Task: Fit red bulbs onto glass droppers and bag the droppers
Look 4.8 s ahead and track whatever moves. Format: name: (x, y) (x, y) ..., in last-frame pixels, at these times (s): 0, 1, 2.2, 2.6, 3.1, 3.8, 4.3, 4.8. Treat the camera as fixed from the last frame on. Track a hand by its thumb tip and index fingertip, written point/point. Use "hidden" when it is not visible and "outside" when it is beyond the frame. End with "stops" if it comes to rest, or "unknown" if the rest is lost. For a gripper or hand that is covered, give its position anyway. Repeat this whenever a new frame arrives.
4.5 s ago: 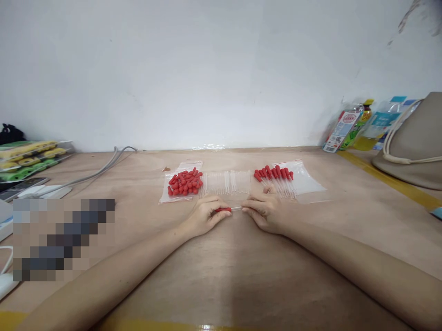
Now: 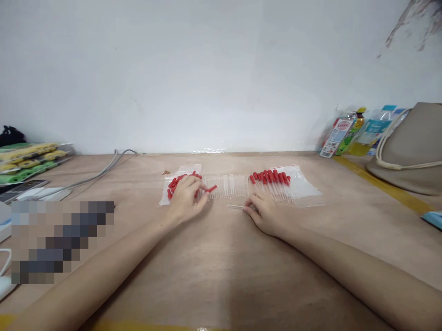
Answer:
clear glass dropper tube: (240, 207) (238, 205) (236, 212) (235, 215) (233, 214) hidden hidden hidden
red rubber bulb: (211, 188) (220, 205) (222, 213) (222, 215) (222, 214) (264, 173) hidden hidden
left hand: (205, 192)/(206, 191) (225, 209)/(227, 204) (228, 216)/(228, 214) (228, 218)/(229, 214) (228, 218)/(229, 213) (220, 212)/(224, 209) stops
right hand: (247, 207)/(248, 210) (245, 208)/(238, 206) (240, 211)/(243, 218) (237, 214)/(238, 220) (235, 214)/(235, 220) (268, 181)/(270, 188) (266, 182)/(269, 191) (259, 180)/(268, 189)

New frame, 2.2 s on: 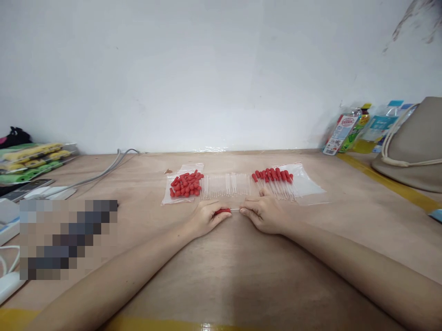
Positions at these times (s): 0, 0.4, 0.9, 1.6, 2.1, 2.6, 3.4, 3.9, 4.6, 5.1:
red rubber bulb: (224, 211) (225, 213) (224, 212) (266, 171) hidden hidden hidden hidden hidden hidden
clear glass dropper tube: hidden hidden hidden hidden hidden hidden hidden (244, 194) (244, 213) (245, 201)
left hand: (230, 214)/(230, 212) (230, 216)/(231, 212) (230, 216)/(231, 211) (223, 210)/(226, 207) (223, 210)/(226, 207) (223, 210)/(227, 207) (223, 210)/(227, 207) (200, 182)/(198, 183) (196, 169)/(192, 168) (211, 188)/(211, 186)
right hand: (243, 209)/(246, 216) (240, 212)/(241, 218) (237, 212)/(237, 218) (270, 179)/(273, 186) (268, 180)/(271, 189) (261, 178)/(270, 187) (251, 183)/(256, 188) (252, 196)/(254, 196) (247, 213)/(249, 214) (250, 203)/(248, 203)

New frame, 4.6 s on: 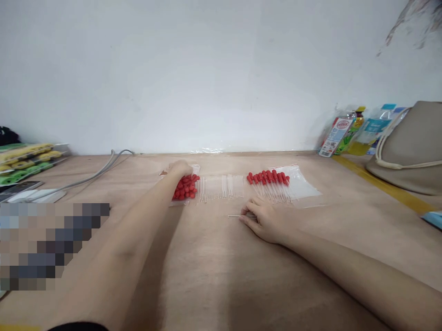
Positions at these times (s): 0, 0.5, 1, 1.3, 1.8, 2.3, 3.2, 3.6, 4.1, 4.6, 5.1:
clear glass dropper tube: (240, 216) (241, 204) (235, 209) (235, 213) (235, 215) (233, 214) (232, 215) (262, 178) hidden hidden hidden
red rubber bulb: hidden (206, 190) (218, 209) (220, 213) (220, 216) (218, 214) (218, 215) (255, 168) hidden hidden hidden
left hand: (192, 171)/(188, 169) (207, 191)/(207, 189) (222, 211)/(223, 210) (223, 215)/(226, 214) (226, 219)/(226, 217) (224, 219)/(225, 215) (224, 220)/(225, 214) (219, 217)/(224, 202) (219, 217)/(224, 211) stops
right hand: (244, 217)/(245, 218) (246, 206)/(245, 206) (239, 212)/(234, 210) (239, 213)/(231, 212) (238, 215)/(231, 214) (242, 214)/(238, 216) (234, 216)/(240, 225) (260, 178)/(266, 190) (260, 184)/(264, 192) (249, 182)/(255, 191) (246, 186)/(247, 189)

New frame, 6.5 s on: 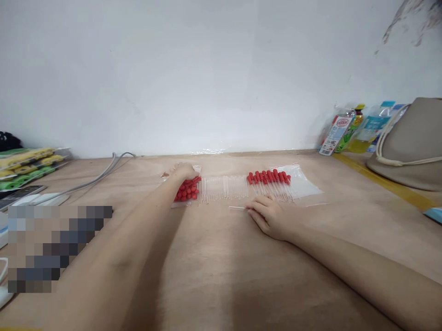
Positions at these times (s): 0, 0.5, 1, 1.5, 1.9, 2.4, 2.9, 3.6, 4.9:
clear glass dropper tube: (241, 208) (241, 207) (238, 206) (237, 208) (237, 210) (237, 214) (234, 216) (255, 186) hidden
red rubber bulb: hidden (208, 196) (215, 206) (220, 207) (220, 210) (221, 215) (221, 217) (244, 177) hidden
left hand: (200, 174)/(195, 173) (208, 192)/(209, 188) (221, 209)/(217, 205) (224, 211)/(225, 208) (225, 213)/(225, 211) (227, 218)/(227, 216) (228, 220)/(228, 218) (222, 217)/(222, 199) (222, 217)/(225, 214)
right hand: (251, 211)/(247, 211) (251, 208)/(245, 208) (245, 208)/(243, 208) (244, 210)/(243, 212) (243, 212)/(241, 213) (242, 213)/(239, 215) (236, 214)/(237, 220) (256, 187)/(256, 194) (248, 186)/(249, 188)

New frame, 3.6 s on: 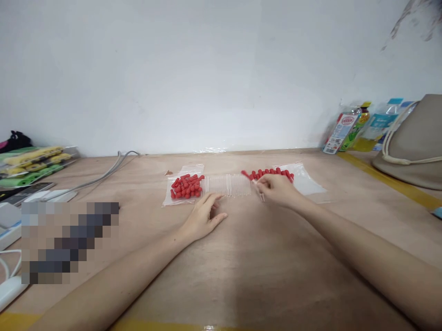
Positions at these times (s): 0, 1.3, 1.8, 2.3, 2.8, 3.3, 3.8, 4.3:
clear glass dropper tube: hidden hidden (243, 204) (242, 213) (244, 212) (244, 202) (242, 203) (242, 210)
red rubber bulb: hidden hidden hidden hidden (199, 164) (224, 203) (225, 203) (227, 209)
left hand: (225, 214)/(225, 196) (225, 214)/(228, 212) (213, 194)/(210, 196) (203, 177)/(204, 175) (202, 165)/(202, 163) (230, 208)/(224, 203) (229, 207)/(229, 200) (231, 211)/(235, 209)
right hand: (259, 185)/(259, 192) (251, 184)/(252, 186) (250, 203)/(254, 204) (248, 215)/(249, 209) (249, 212)/(250, 213) (251, 204)/(243, 201) (249, 208)/(244, 206) (247, 209)/(244, 213)

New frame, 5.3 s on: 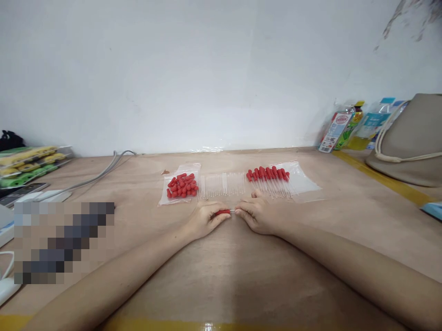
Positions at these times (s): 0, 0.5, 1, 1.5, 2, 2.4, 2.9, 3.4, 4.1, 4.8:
clear glass dropper tube: (237, 211) (250, 190) (273, 177) hidden hidden hidden hidden hidden hidden hidden
red rubber bulb: (224, 211) (238, 182) (268, 166) hidden hidden hidden hidden hidden hidden hidden
clear glass dropper tube: hidden hidden hidden hidden hidden (246, 186) (253, 193) (253, 193) (240, 201) (240, 209)
red rubber bulb: hidden hidden hidden hidden hidden hidden hidden hidden (223, 200) (226, 211)
left hand: (230, 215)/(232, 213) (224, 210)/(226, 193) (224, 211)/(227, 211) (225, 211)/(227, 210) (225, 211)/(227, 210) (205, 193)/(207, 190) (193, 185)/(194, 185) (191, 182)/(194, 179) (222, 204)/(225, 197) (228, 211)/(232, 213)
right hand: (238, 210)/(237, 215) (251, 194)/(249, 198) (268, 173)/(272, 182) (253, 178)/(257, 185) (246, 183)/(247, 183) (252, 190)/(251, 193) (259, 198)/(252, 194) (259, 199)/(253, 197) (247, 205)/(248, 206) (246, 209)/(243, 212)

